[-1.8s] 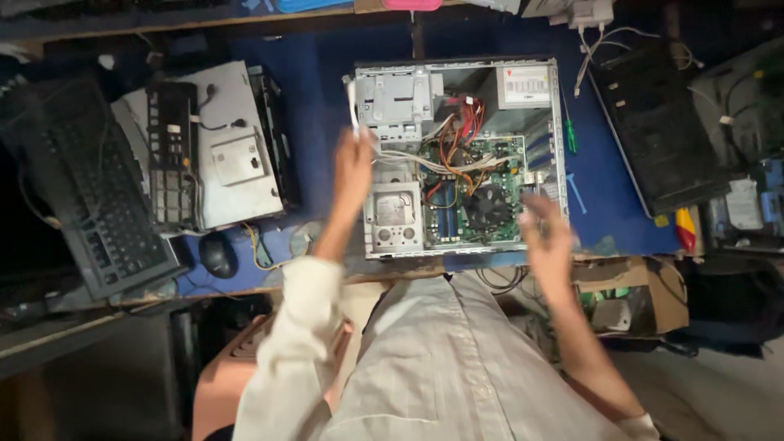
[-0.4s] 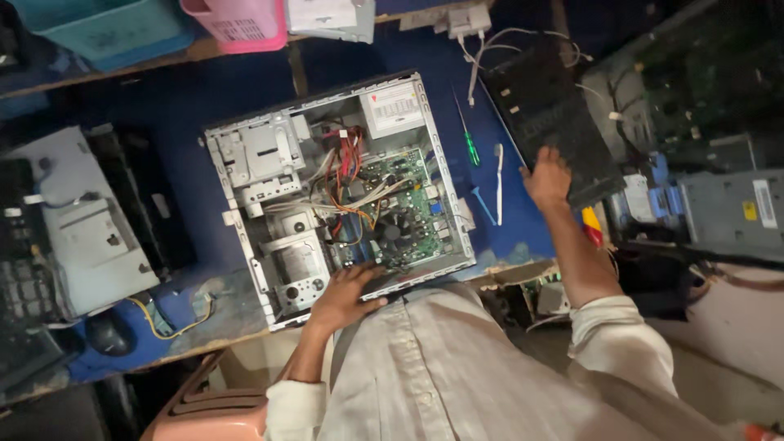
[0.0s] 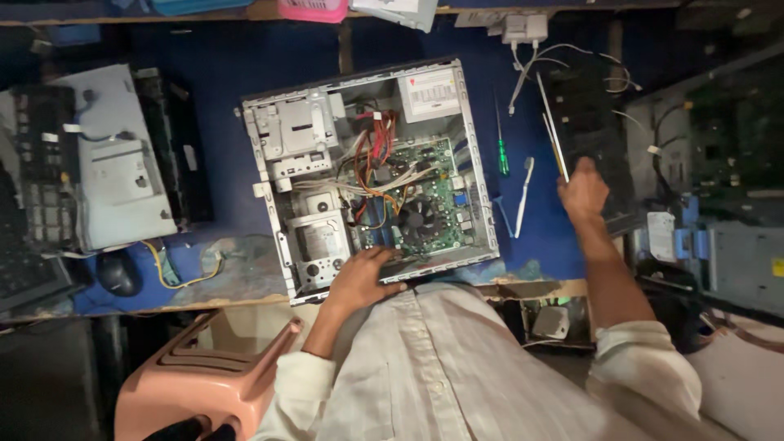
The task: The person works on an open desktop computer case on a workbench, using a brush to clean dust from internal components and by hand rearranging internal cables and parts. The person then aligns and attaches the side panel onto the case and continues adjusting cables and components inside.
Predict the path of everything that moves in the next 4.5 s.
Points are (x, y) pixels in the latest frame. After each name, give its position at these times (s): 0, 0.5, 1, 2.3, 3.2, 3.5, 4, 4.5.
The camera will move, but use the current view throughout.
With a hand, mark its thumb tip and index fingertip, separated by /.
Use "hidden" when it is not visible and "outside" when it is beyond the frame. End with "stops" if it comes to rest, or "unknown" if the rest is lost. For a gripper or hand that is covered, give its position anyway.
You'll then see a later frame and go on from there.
open desktop computer case: (370, 181) (375, 182) (319, 205) (419, 167) (427, 184) (423, 183) (426, 170) (422, 166)
black HP front panel: (586, 141) (630, 164) (368, 132) (268, 208) (276, 212) (280, 208) (302, 197) (319, 198)
left hand: (404, 287)/(395, 250) (400, 273)/(400, 265) (317, 194)/(297, 156) (248, 200)/(293, 189) (259, 189)/(299, 185) (260, 190)/(297, 184) (282, 199)/(292, 187) (310, 204)/(298, 180)
right hand: (557, 175)/(578, 166) (630, 216)/(646, 201) (410, 220)/(407, 170) (311, 183)/(332, 172) (315, 179)/(333, 189) (313, 182)/(327, 192) (314, 170)/(335, 182) (323, 160)/(337, 177)

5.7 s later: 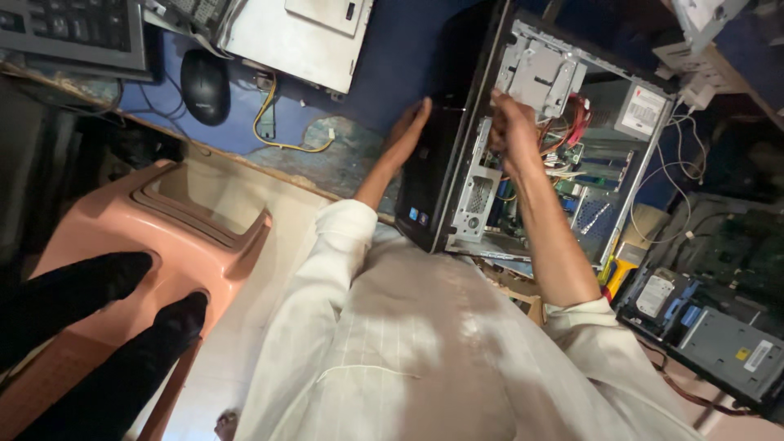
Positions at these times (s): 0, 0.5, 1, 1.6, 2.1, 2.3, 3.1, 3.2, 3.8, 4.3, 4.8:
open desktop computer case: (557, 149) (557, 148) (557, 150) (552, 153) (551, 150) (545, 155) (547, 157) (547, 160) (535, 171) stops
black HP front panel: (453, 123) (448, 124) (447, 125) (397, 116) (385, 122) (387, 117) (408, 122) (414, 120) (381, 131) (384, 140) (404, 140)
left hand: (431, 95)/(427, 93) (440, 114)/(425, 91) (412, 93)/(407, 96) (387, 93)/(415, 112) (377, 90)/(407, 103) (378, 87)/(403, 97) (402, 78)/(425, 98) (401, 74)/(425, 87) (365, 123)/(377, 116) (384, 90)/(406, 101) (402, 92)/(417, 108)
right hand: (498, 92)/(507, 117) (487, 96)/(499, 119) (490, 96)/(498, 119) (487, 103)/(494, 126) (475, 105)/(478, 118) (473, 123)/(472, 128) (439, 145)/(453, 136) (444, 145)/(452, 139) (434, 161)/(436, 152) (430, 167)/(431, 153) (439, 156)/(431, 160)

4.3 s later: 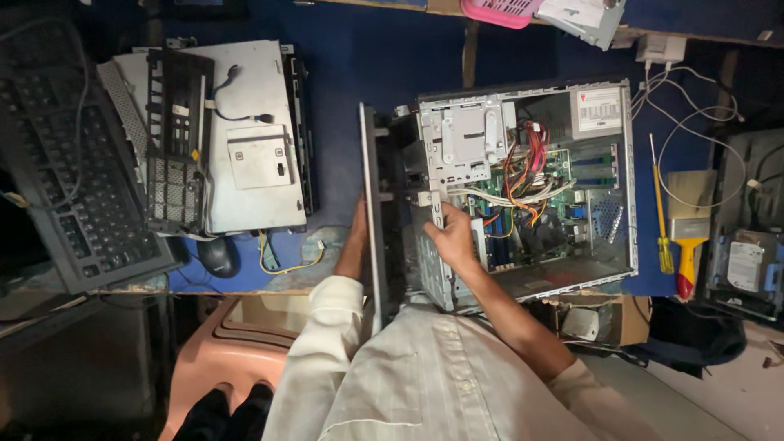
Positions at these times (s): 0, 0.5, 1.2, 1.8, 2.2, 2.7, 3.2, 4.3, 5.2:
open desktop computer case: (529, 194) (525, 192) (540, 172) (552, 175) (562, 174) (555, 183) (569, 186) (577, 190) (551, 189)
black HP front panel: (382, 214) (400, 207) (430, 182) (454, 198) (460, 200) (460, 204) (469, 210) (476, 213) (444, 212)
left hand: (364, 176)/(390, 174) (379, 171)/(402, 174) (398, 148)/(409, 145) (463, 142)/(411, 109) (470, 141)/(414, 103) (459, 135)/(413, 115) (442, 147)/(415, 119) (434, 120)/(443, 108) (420, 154)/(412, 134)
right hand: (428, 224)/(424, 212) (430, 214)/(426, 219) (436, 201)/(454, 200) (472, 206)/(475, 201) (474, 204)/(484, 205) (464, 210)/(475, 199) (487, 222)/(493, 215) (508, 226)/(507, 229) (457, 209)/(461, 213)

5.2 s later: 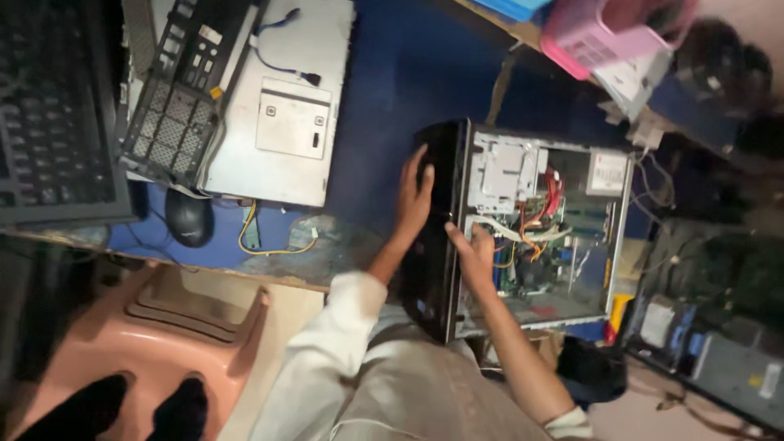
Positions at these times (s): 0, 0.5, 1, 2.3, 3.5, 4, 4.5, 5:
open desktop computer case: (541, 230) (531, 222) (536, 224) (514, 219) (541, 225) (537, 226) stops
black HP front panel: (437, 228) (423, 206) (424, 205) (407, 202) (429, 201) (435, 205) (425, 205) (426, 203)
left hand: (432, 165)/(425, 144) (409, 207)/(398, 192) (417, 198)/(407, 185) (392, 148)/(373, 134) (399, 182)/(429, 186) (391, 146)/(406, 153) (402, 139)/(408, 146) (413, 130)/(414, 133)
right hand: (450, 228)/(450, 232) (429, 217)/(436, 217) (446, 200)/(440, 208) (417, 199)/(424, 218) (430, 246)/(450, 217) (430, 246)/(446, 227) (427, 239)/(445, 230) (427, 221)/(446, 214)

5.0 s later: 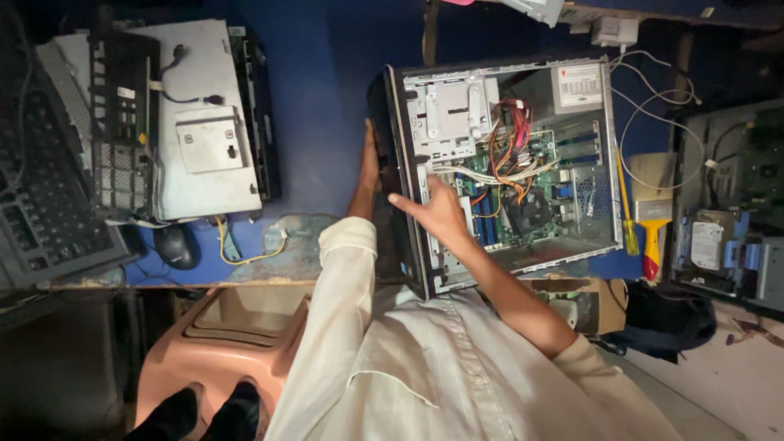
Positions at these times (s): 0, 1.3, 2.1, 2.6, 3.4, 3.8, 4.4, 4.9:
open desktop computer case: (510, 174) (513, 160) (514, 176) (516, 195) (535, 166) (535, 167) (519, 188) (520, 183)
black HP front panel: (399, 180) (407, 166) (411, 182) (423, 207) (452, 192) (449, 193) (423, 199) (424, 198)
left hand: (367, 114)/(381, 116) (371, 109)/(389, 125) (372, 107)/(385, 116) (363, 100)/(411, 107) (439, 108)/(410, 72) (405, 125)/(407, 112) (400, 162)/(391, 138) (396, 140)/(392, 135)
right hand: (393, 198)/(418, 186) (413, 270)/(450, 240) (409, 207)/(439, 190) (421, 234)/(446, 219) (469, 210)/(474, 193) (466, 210)/(469, 196) (427, 224)/(437, 204) (431, 221)/(442, 202)

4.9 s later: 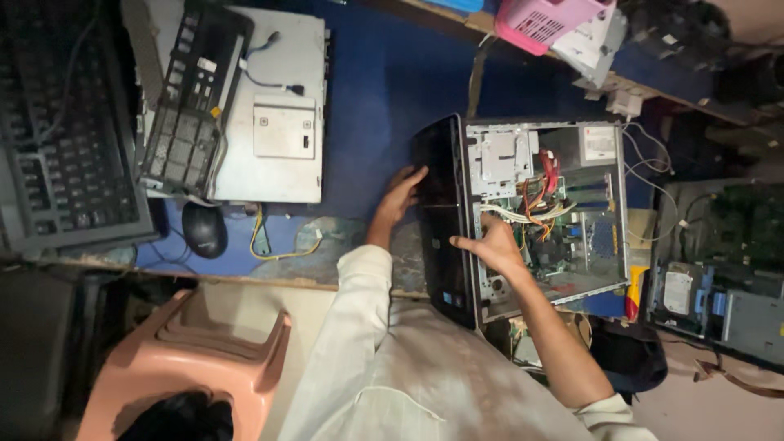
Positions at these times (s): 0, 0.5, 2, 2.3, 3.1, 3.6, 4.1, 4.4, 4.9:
open desktop computer case: (543, 217) (545, 215) (546, 216) (546, 215) (529, 205) (528, 203) (525, 203) (521, 195) (536, 187)
black HP front panel: (446, 220) (447, 218) (449, 217) (448, 213) (431, 197) (427, 191) (418, 185) (412, 187) (415, 176)
left hand: (429, 163)/(416, 159) (425, 152)/(428, 159) (430, 150)/(428, 156) (419, 160)/(416, 155) (411, 198)/(401, 180) (457, 240)/(405, 192) (424, 215)/(394, 181) (348, 231)/(359, 220) (344, 228)/(351, 197)
right hand: (455, 242)/(464, 226) (456, 241)/(467, 225) (457, 230)/(471, 216) (455, 226)/(476, 226) (435, 204)/(445, 212) (428, 316)/(459, 270) (459, 306)/(463, 288) (460, 292)/(457, 282) (462, 286)/(463, 269)

